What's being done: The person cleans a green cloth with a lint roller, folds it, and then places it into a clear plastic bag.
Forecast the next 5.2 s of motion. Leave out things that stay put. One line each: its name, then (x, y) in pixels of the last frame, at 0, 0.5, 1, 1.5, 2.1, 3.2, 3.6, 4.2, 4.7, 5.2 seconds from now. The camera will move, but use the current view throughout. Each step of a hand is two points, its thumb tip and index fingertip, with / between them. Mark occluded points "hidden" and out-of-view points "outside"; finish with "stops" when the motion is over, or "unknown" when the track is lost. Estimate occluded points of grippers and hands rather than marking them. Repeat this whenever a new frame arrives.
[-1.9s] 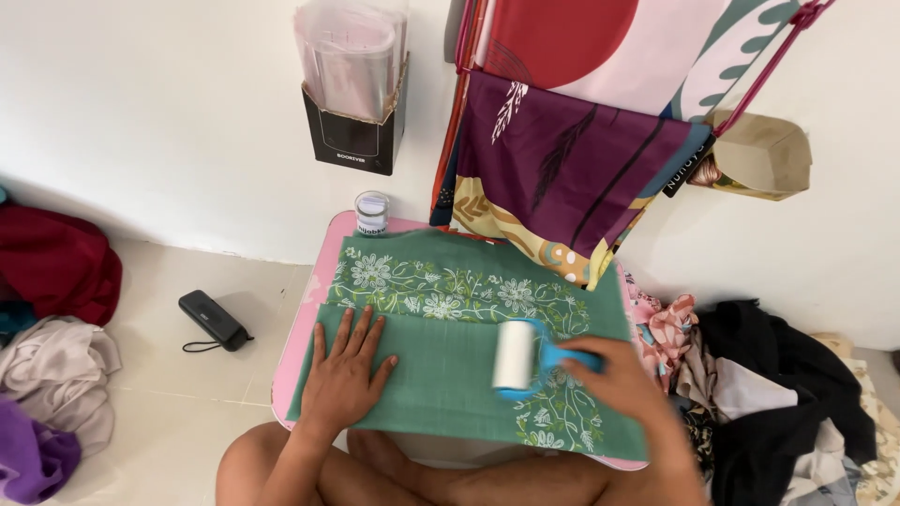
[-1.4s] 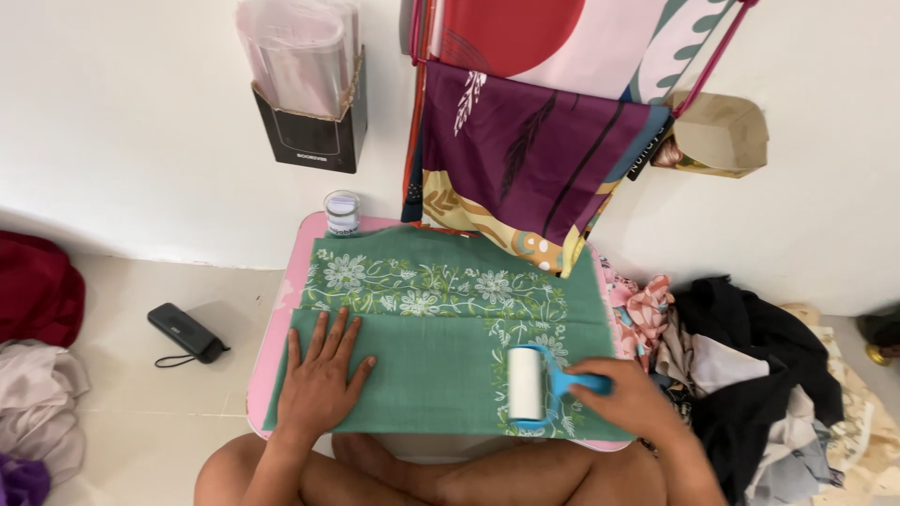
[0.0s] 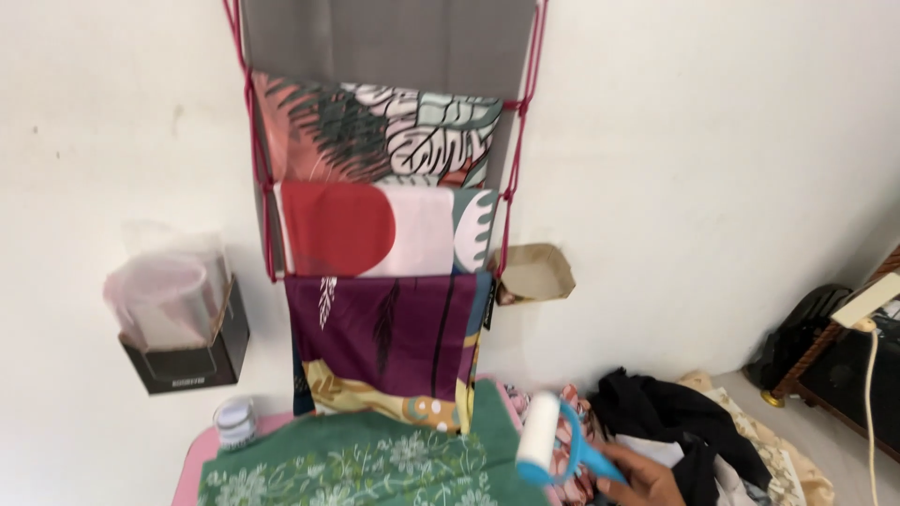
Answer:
green floral cloth: (366, 471) (366, 471) (366, 471) outside outside outside outside stops
blue lint roller: (565, 446) (555, 292) (525, 300) stops
right hand: (602, 487)/(596, 452) (558, 329)/(567, 303) (564, 343)/(591, 323) outside outside (520, 499)/(522, 490) (521, 489)/(528, 484) (521, 491)/(529, 477) outside outside

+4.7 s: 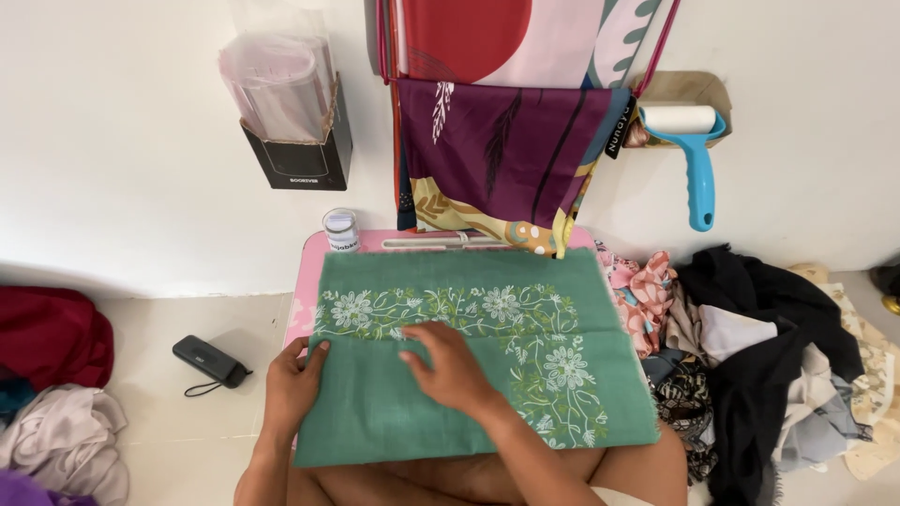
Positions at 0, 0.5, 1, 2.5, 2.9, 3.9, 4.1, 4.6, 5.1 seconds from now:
green floral cloth: (471, 351) (471, 350) (476, 356) (462, 343) (468, 341) (468, 341) (468, 341) (468, 341) (461, 336)
left hand: (323, 348)/(327, 344) (324, 372)/(314, 351) (314, 428)/(290, 393) (369, 376)/(333, 331) (430, 376)/(404, 328) (362, 386)/(328, 347) (346, 394)/(307, 357) (319, 347)/(284, 328) (333, 277)/(316, 276)
right hand: (405, 357)/(404, 331) (357, 346)/(364, 341) (355, 344)/(361, 342) (552, 343)/(570, 306) (518, 367)/(535, 321) (574, 363)/(600, 324) (586, 361)/(615, 325) (598, 338)/(618, 302) (573, 273)/(569, 257)

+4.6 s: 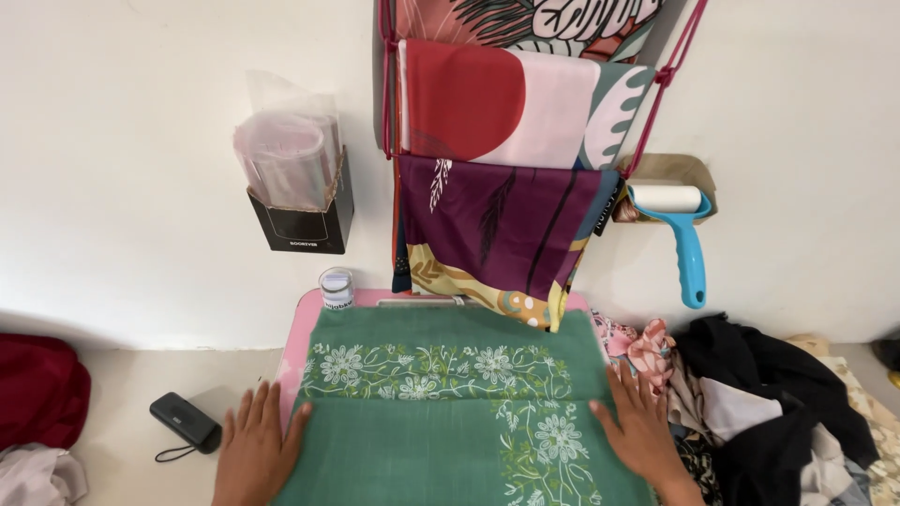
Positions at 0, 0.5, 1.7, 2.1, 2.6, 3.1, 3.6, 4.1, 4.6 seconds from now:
green floral cloth: (454, 408) (454, 400) (452, 468) (461, 454) (458, 469) (450, 474) (453, 469) (453, 469) (457, 454)
left hand: (306, 410)/(272, 388) (327, 334)/(310, 332) (291, 474)/(303, 442) (288, 351)/(297, 348) (261, 395)/(276, 403) (281, 450)/(282, 456) (380, 452)/(370, 411) (379, 445)/(371, 395) (313, 401)/(315, 389)
right hand: (594, 407)/(612, 369) (567, 337)/(563, 321) (603, 459)/(590, 435) (621, 372)/(610, 359) (651, 425)/(632, 403) (612, 503)/(606, 473) (514, 463)/(515, 412) (552, 432)/(554, 392) (588, 411)/(591, 380)

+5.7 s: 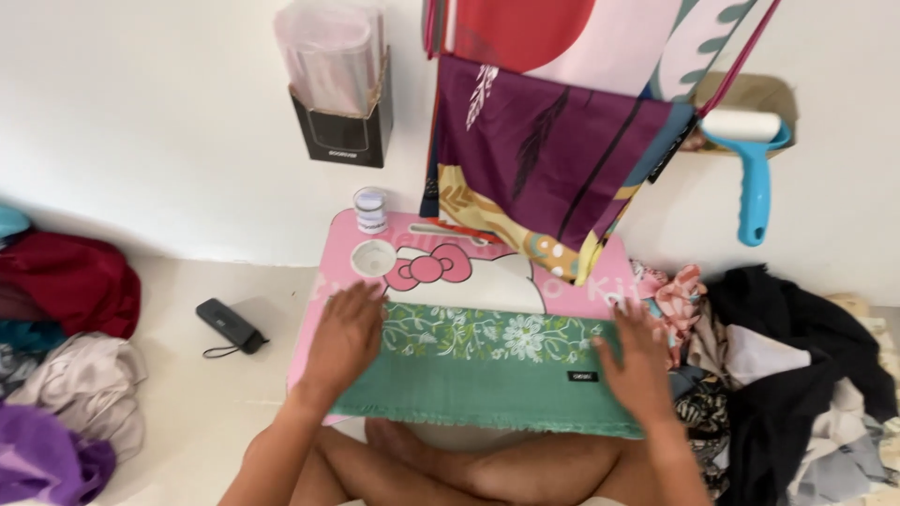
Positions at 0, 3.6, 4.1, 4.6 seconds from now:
green floral cloth: (489, 368) (473, 353) stops
blue lint roller: hidden (429, 355) (326, 342) (371, 361)
right hand: (596, 341)/(614, 304) (447, 367)/(429, 345) (338, 352)/(325, 334) (389, 375)/(376, 351)

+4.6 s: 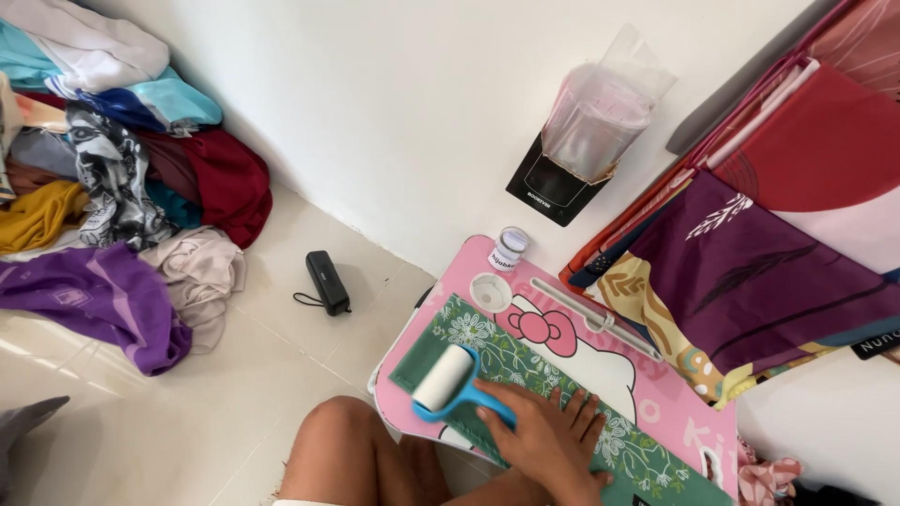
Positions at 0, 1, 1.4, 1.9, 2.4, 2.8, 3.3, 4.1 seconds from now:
blue lint roller: (463, 389) (594, 406) outside (519, 406) outside (590, 409) outside (620, 435)
left hand: outside/(604, 482) (480, 353)/(470, 313) (478, 351)/(468, 307) (467, 336)/(470, 303) (470, 340)/(474, 308) stops
right hand: (487, 415)/(480, 384) (620, 411)/(621, 421) outside (536, 411)/(551, 422) outside (606, 405)/(626, 423) outside (638, 434)/(654, 455)

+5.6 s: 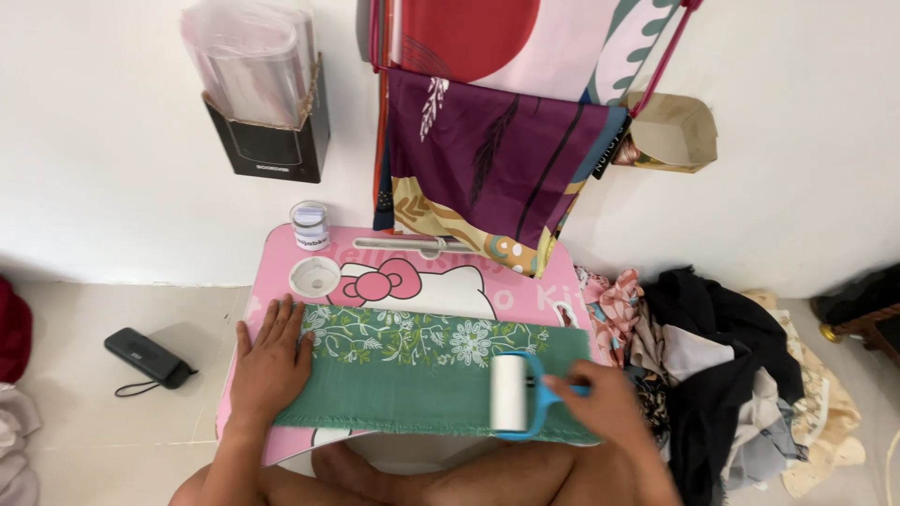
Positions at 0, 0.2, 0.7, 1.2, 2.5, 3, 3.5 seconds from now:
blue lint roller: (532, 394) (414, 402) (600, 418) (434, 357) (571, 351) (446, 332) (591, 350)
right hand: (549, 384)/(571, 392) (425, 388)/(454, 390) (620, 412)/(640, 431) (445, 343)/(473, 353) (584, 343)/(600, 349) (455, 319)/(482, 329) (609, 345)/(632, 365)

